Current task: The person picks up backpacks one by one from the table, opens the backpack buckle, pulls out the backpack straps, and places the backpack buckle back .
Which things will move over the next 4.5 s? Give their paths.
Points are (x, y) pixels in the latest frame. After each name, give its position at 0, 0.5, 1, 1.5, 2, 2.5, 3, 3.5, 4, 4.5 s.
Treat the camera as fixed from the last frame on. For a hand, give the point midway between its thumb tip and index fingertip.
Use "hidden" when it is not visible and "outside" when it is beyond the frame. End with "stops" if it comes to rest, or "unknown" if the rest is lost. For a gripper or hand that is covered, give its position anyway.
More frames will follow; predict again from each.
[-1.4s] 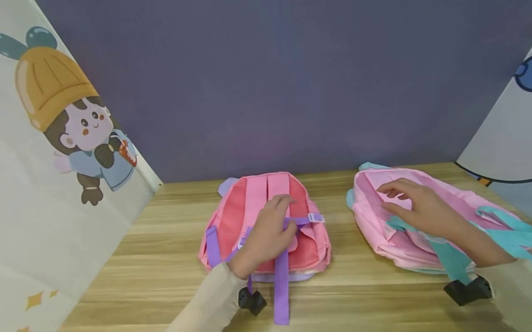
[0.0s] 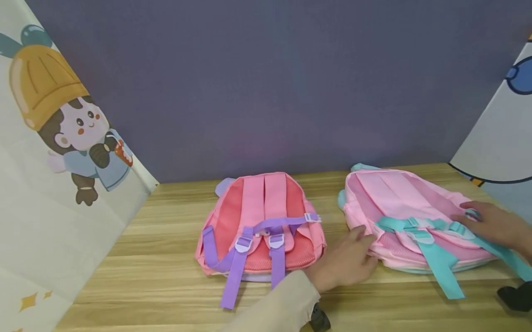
coral backpack with purple straps: (261, 225) (257, 226) (252, 226) (235, 225) (216, 224) (205, 221) stops
light pink backpack with teal straps: (414, 219) (394, 224) (373, 225) (350, 223) (329, 222) (311, 222) (313, 222) stops
left hand: (381, 248) (361, 256) (342, 261) (319, 259) (292, 261) (270, 260) (276, 264) (314, 226) (308, 227) (308, 231)
right hand: (465, 213) (444, 217) (419, 217) (395, 213) (372, 214) (355, 220) (355, 222) (340, 214) (312, 227) (313, 228)

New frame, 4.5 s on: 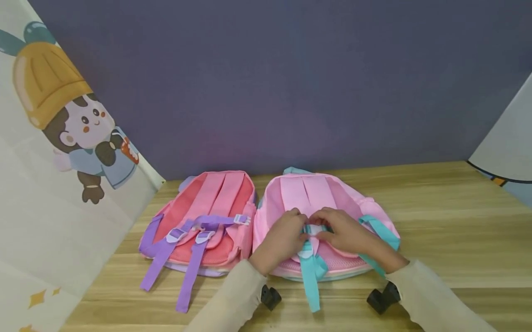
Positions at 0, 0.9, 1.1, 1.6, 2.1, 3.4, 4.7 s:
right hand: (316, 230) (319, 236) (320, 237) (320, 238) (322, 239) stops

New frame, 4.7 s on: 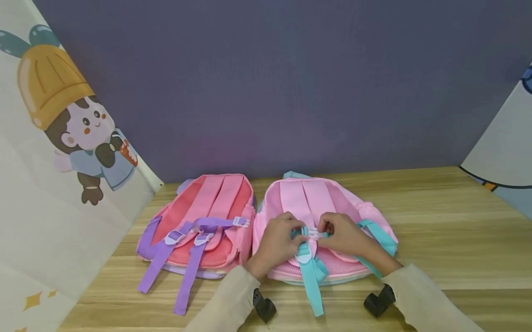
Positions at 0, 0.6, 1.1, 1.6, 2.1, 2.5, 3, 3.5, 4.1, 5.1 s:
left hand: (310, 234) (312, 235) (307, 233) (303, 233) (300, 232) (300, 228) (304, 229) stops
right hand: (323, 240) (319, 234) (308, 235) (307, 233) stops

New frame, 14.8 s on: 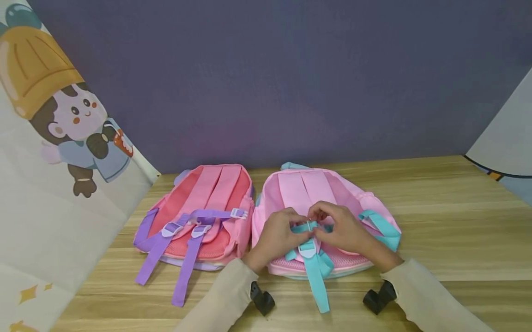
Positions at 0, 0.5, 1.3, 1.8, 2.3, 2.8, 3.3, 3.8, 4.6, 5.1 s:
left hand: (315, 229) (315, 229) (305, 223) (307, 225) stops

